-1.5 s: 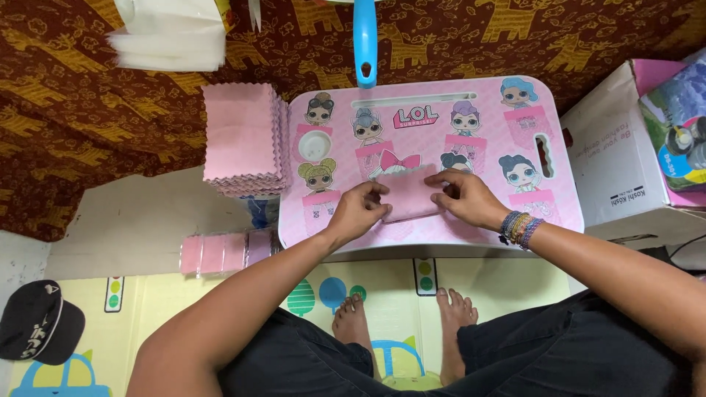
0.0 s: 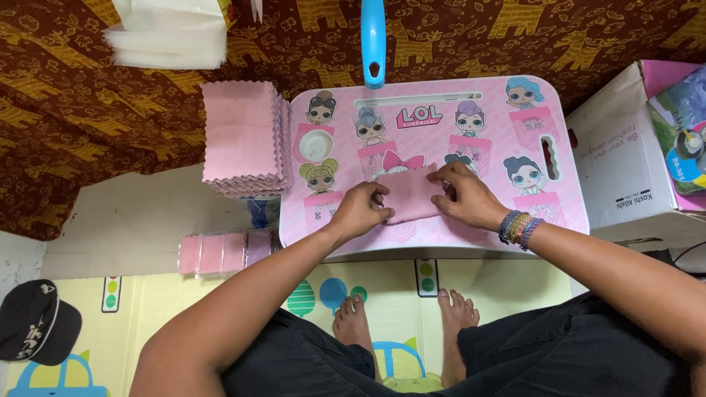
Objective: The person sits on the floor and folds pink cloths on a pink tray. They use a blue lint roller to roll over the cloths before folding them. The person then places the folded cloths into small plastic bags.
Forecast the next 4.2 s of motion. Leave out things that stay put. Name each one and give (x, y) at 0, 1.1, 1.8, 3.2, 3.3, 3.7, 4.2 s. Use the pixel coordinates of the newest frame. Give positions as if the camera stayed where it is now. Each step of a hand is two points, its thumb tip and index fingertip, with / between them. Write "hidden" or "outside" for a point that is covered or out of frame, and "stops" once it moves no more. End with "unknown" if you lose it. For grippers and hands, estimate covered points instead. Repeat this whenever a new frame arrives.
pink cloth with zigzag edges: (410, 194) (405, 181) (406, 186) (401, 175) (400, 173) (392, 183) (394, 186)
blue lint roller: (374, 28) (374, 28) (374, 28) (434, 207) (432, 203) (422, 160) (438, 192)
left hand: (389, 214)/(386, 195) (380, 220)/(378, 188) (392, 251)/(396, 204) (383, 250)/(393, 203) stops
right hand: (436, 198)/(431, 179) (431, 185)/(431, 162) (414, 166)/(411, 144) (440, 222)/(425, 222) (435, 219)/(422, 218) (423, 169)/(412, 176) (444, 204)/(436, 212)

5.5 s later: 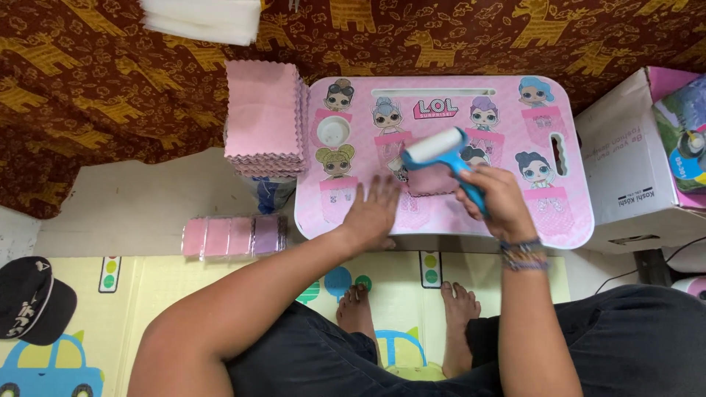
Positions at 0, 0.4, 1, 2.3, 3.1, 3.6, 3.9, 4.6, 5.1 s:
blue lint roller: (450, 161) (450, 162) (452, 170) (461, 156) (478, 200) (483, 194) (461, 175) (443, 177) (483, 195)
left hand: (392, 248)/(397, 187) (396, 251)/(415, 207) (394, 235)/(405, 218) (393, 240)/(415, 215) (392, 237)/(402, 219) (373, 226)/(362, 188) (369, 224)/(364, 190) (370, 224)/(359, 191) (390, 242)/(409, 199)
right hand: (462, 171)/(455, 176) (459, 168)/(458, 176) (461, 178)/(458, 185) (463, 163)/(459, 168) (486, 216)/(477, 217) (505, 206)/(500, 197) (479, 181)/(477, 177) (461, 189)/(459, 175) (500, 206)/(500, 200)

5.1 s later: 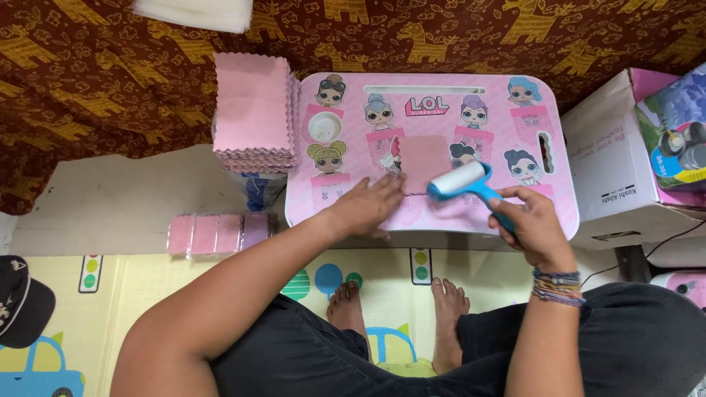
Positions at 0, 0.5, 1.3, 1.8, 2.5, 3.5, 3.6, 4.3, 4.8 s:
pink cloth with zigzag edges: (424, 164) (424, 164) (424, 164) (424, 164) (420, 170) (421, 196) (419, 190) (426, 191) (427, 190)
blue lint roller: (477, 190) (445, 148) (465, 101) outside outside stops
left hand: (385, 238)/(403, 194) (388, 240)/(404, 207) (390, 233)/(401, 210) (387, 232)/(402, 206) (391, 227)/(399, 213) (407, 227)/(413, 193) (407, 212)/(411, 176) (411, 192)/(408, 165) (411, 191)/(407, 167)
right hand: (494, 200)/(494, 195) (449, 157)/(454, 153) (463, 105)/(452, 114) outside (438, 151)/(434, 142) (444, 216)/(442, 207) (449, 200)/(446, 193) (453, 197)/(454, 176) (452, 197)/(454, 178)

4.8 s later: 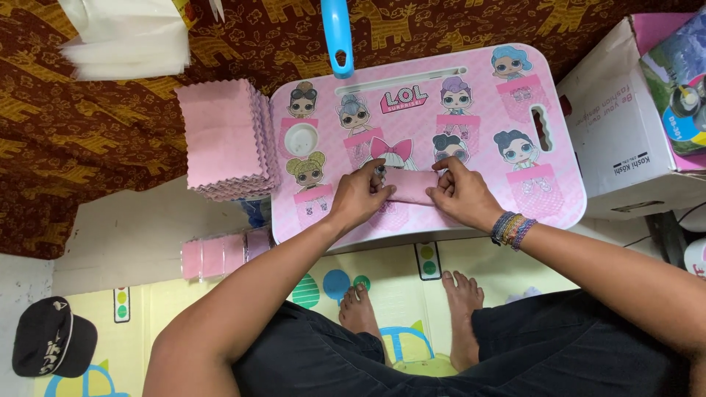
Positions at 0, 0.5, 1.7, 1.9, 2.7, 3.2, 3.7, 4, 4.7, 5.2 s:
pink cloth with zigzag edges: (411, 185) (412, 185) (395, 171) (394, 174) (395, 175) (394, 187) stops
blue lint roller: (335, 22) (335, 22) (335, 22) (335, 22) (413, 98) (419, 169) (425, 143) (437, 175) (397, 173) (416, 176)
left hand: (390, 191)/(385, 165) (390, 191)/(382, 170) (385, 247)/(397, 207) (378, 243)/(396, 205) (376, 244)/(393, 209) (377, 247)/(391, 215) (373, 242)/(382, 220) (357, 221)/(354, 199) (350, 215)/(347, 182) (384, 257)/(398, 213)
right hand: (435, 191)/(435, 171) (431, 193)/(431, 167) (411, 167)/(410, 156) (383, 86)/(375, 87) (430, 148)/(430, 114) (428, 186)/(433, 177) (448, 155)/(443, 146) (463, 176)/(454, 177) (420, 180)/(411, 173) (416, 201)/(426, 189)

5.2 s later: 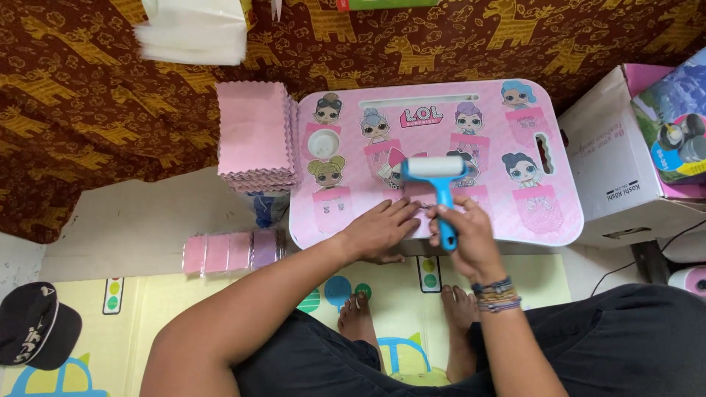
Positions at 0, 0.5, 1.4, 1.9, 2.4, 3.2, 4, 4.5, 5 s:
blue lint roller: (440, 184) (428, 176) (427, 220) (472, 181) (447, 166) (457, 172) (421, 186) (467, 173) (435, 192)
left hand: (400, 261)/(416, 221) (398, 264)/(408, 226) (383, 232)/(379, 224) (397, 248)/(404, 226) (409, 262)/(427, 223) (384, 229)/(386, 212) (362, 208)/(364, 194) (400, 245)/(410, 208) (402, 259)/(416, 225)
right hand: (439, 207)/(446, 199) (419, 189)/(428, 187) (420, 240)/(426, 233) (483, 200)/(482, 195) (459, 172)/(458, 175) (479, 180)/(472, 177) (438, 192)/(432, 188) (470, 188)/(464, 186) (436, 209)/(438, 204)

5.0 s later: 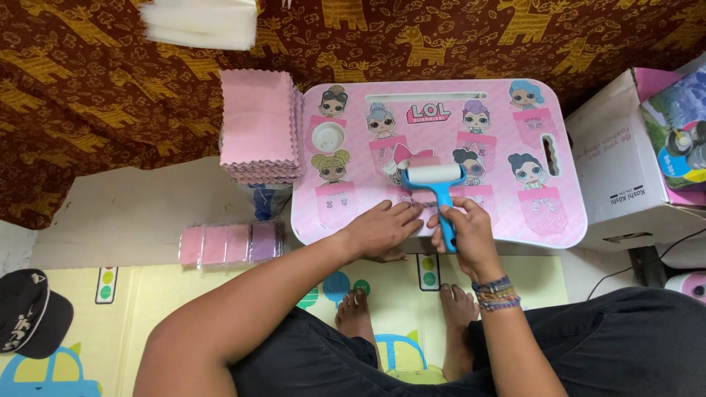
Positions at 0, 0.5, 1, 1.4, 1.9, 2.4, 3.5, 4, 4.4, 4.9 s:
blue lint roller: (440, 190) (433, 163) (455, 136) outside outside outside stops
small clear plastic bag: hidden hidden hidden hidden hidden hidden hidden (233, 25) (445, 178) (426, 140)
left hand: (404, 257)/(419, 222) (402, 254)/(418, 222) (398, 251)/(414, 219) (396, 251)/(419, 219) (393, 249)/(420, 216) (393, 237)/(409, 217) (219, 16)/(215, 13) outside/(227, 5) (427, 213)/(428, 211) (412, 160)/(403, 138)
right hand: (442, 207)/(443, 202) (431, 177)/(433, 175) (460, 135)/(445, 144) outside (410, 0)/(398, 4) (460, 164)/(446, 139) (484, 157)/(483, 150) (487, 165)/(482, 150) (456, 149)/(446, 146) (453, 165)/(450, 159)

